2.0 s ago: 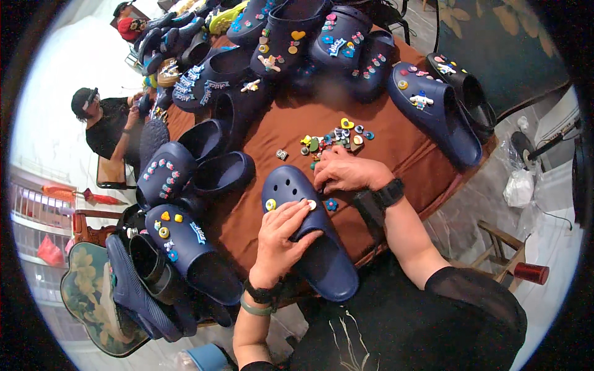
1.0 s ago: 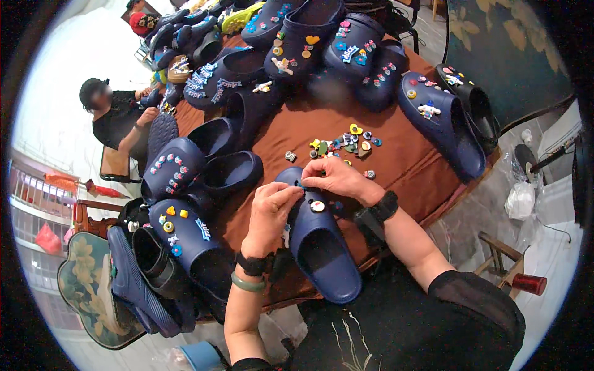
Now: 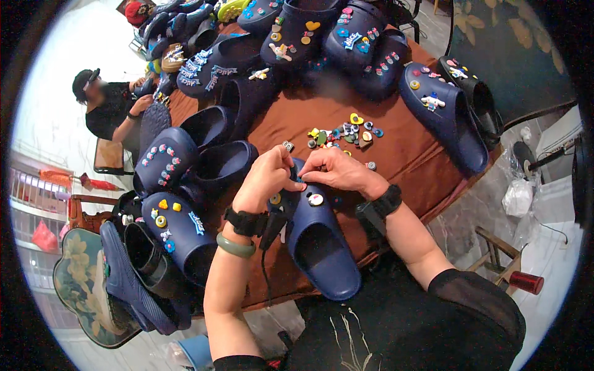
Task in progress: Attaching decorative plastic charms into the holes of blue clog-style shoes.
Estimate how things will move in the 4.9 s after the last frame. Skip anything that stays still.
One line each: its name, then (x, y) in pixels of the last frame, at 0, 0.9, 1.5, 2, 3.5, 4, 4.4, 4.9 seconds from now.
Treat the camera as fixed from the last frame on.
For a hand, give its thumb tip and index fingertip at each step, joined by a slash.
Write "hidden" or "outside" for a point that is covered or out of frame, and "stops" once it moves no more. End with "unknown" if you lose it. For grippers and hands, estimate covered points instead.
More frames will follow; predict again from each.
blue flower charm: hidden hidden (337, 202) (311, 163) (283, 177) stops
left hand: (301, 185)/(289, 168) (300, 188)/(294, 178) (280, 166)/(287, 163) (281, 171)/(287, 166) (285, 186)/(277, 190) (282, 179)/(279, 176) (288, 178)/(280, 161) (277, 177)/(277, 169)
right hand: (307, 179)/(304, 176) (302, 184)/(301, 182) (339, 208)/(339, 193) (316, 166)/(310, 163) (326, 136)/(323, 137) (304, 171)/(306, 170) (311, 161)/(312, 161) (372, 170)/(373, 163)

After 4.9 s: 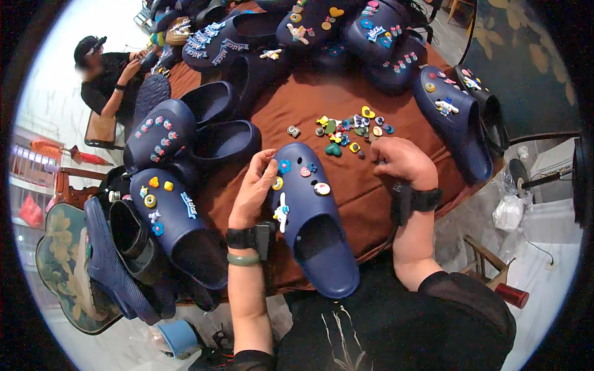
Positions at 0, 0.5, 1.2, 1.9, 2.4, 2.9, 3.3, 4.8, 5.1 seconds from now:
small round charm: (375, 162) (316, 144) (301, 155) (304, 161) (306, 163) (309, 160) (311, 158) hidden hidden
left hand: (278, 163)/(278, 154) (276, 161)/(279, 153) (279, 159)/(282, 152) (278, 160)/(282, 153) (278, 161)/(282, 153) (281, 159)/(284, 151) (298, 197)/(274, 174) unknown
right hand: (376, 166)/(378, 159) (316, 145)/(314, 144) (299, 163)/(294, 143) (308, 162)/(306, 159) (304, 161)/(302, 151) (303, 158)/(302, 155) (315, 135)/(314, 131) (299, 137)/(303, 135) (296, 140)/(299, 139)

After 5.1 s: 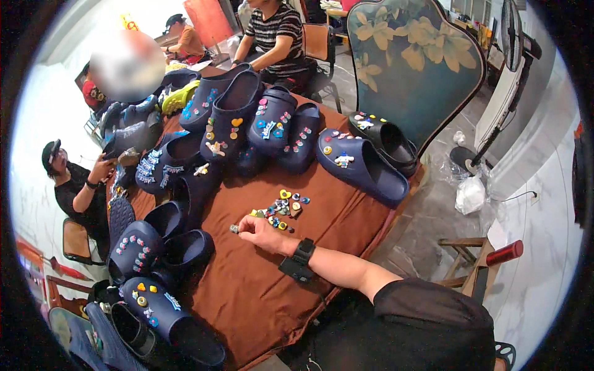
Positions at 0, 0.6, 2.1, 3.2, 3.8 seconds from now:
right hand: (240, 235)/(241, 233) (238, 229)/(243, 227) (410, 118)/(407, 111) (436, 115)/(438, 113) outside/(198, 293)

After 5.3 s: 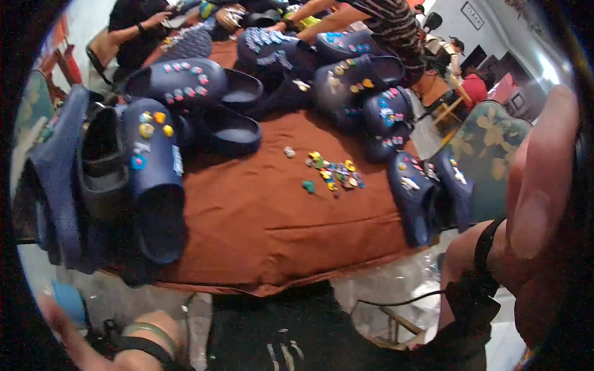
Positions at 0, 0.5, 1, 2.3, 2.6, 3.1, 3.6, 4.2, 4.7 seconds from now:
navy clog with white bunny charm: (456, 185) (456, 185) (456, 185) (390, 205) (376, 199) (377, 200) (376, 210) stops
navy clog with green charms: (61, 176) (61, 176) (61, 176) (61, 176) (61, 176) (61, 176) (61, 176) (45, 172) (274, 258)
heap of colorful charms: (335, 173) (335, 173) (335, 173) (292, 164) (302, 158) (306, 162) (314, 171) stops
right hand: (502, 280)/(530, 153) (533, 303)/(567, 202) (482, 164)/(483, 142) (387, 258)/(397, 254) (366, 231)/(373, 224) (371, 231)/(382, 227) (272, 182)/(278, 189) (238, 196)/(247, 194) (259, 175)/(265, 174)

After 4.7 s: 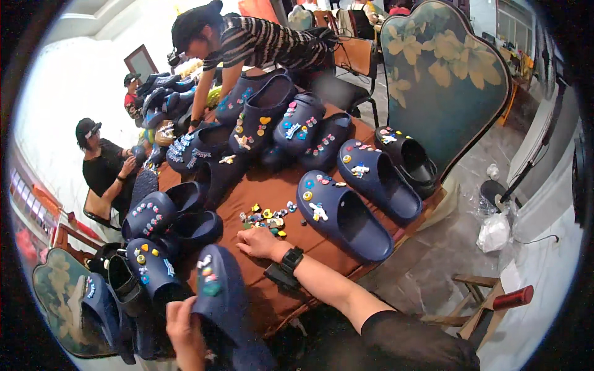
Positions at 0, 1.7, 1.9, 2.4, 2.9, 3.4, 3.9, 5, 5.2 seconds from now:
navy clog with green charms: (227, 306) (248, 291) (246, 292) (243, 291) (245, 289) (245, 290) (236, 289) (230, 295) (231, 295)
red and white charm: (200, 263) (230, 279) (228, 281) (228, 282) (229, 282) (225, 283) (216, 274) stops
left hand: (190, 316)/(189, 301) (238, 286)/(236, 287) (235, 289)/(235, 292) (236, 292)/(235, 293) (239, 288)/(236, 294) (235, 286)/(235, 299) (223, 282)/(220, 288) (227, 292)/(222, 285) (228, 287)/(226, 282)
right hand: (237, 244)/(243, 240) (235, 252)/(234, 257) (233, 257)/(231, 262) (232, 263)/(230, 267) (233, 261)/(231, 266) (234, 262)/(232, 266) (234, 255)/(227, 258) (235, 284)/(226, 275) (236, 281)/(228, 273)

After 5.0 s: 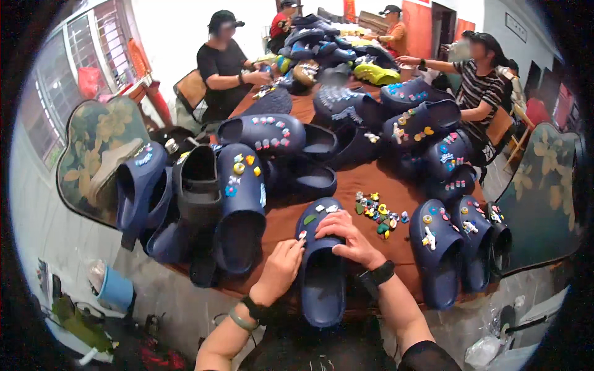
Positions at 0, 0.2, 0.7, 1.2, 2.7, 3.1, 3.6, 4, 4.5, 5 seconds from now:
green leaf-shaped charm: (309, 220) (309, 220) (309, 220) (309, 220) hidden hidden hidden hidden (292, 224) hidden
left hand: (303, 253)/(304, 244) (308, 249)/(309, 243) (285, 226)/(294, 232) (311, 229)/(294, 246) (317, 213)/(303, 222) (318, 215)/(302, 225) (325, 213)/(307, 223) (317, 219)/(308, 232) (288, 210)/(291, 219) (324, 212)/(313, 207)
right hand: (329, 254)/(321, 239) (335, 252)/(324, 238) (335, 250)/(326, 238) (360, 206)/(357, 218) (343, 210)/(343, 223) (343, 211)/(345, 224) (346, 211)/(348, 224) (343, 213)/(346, 224) stops

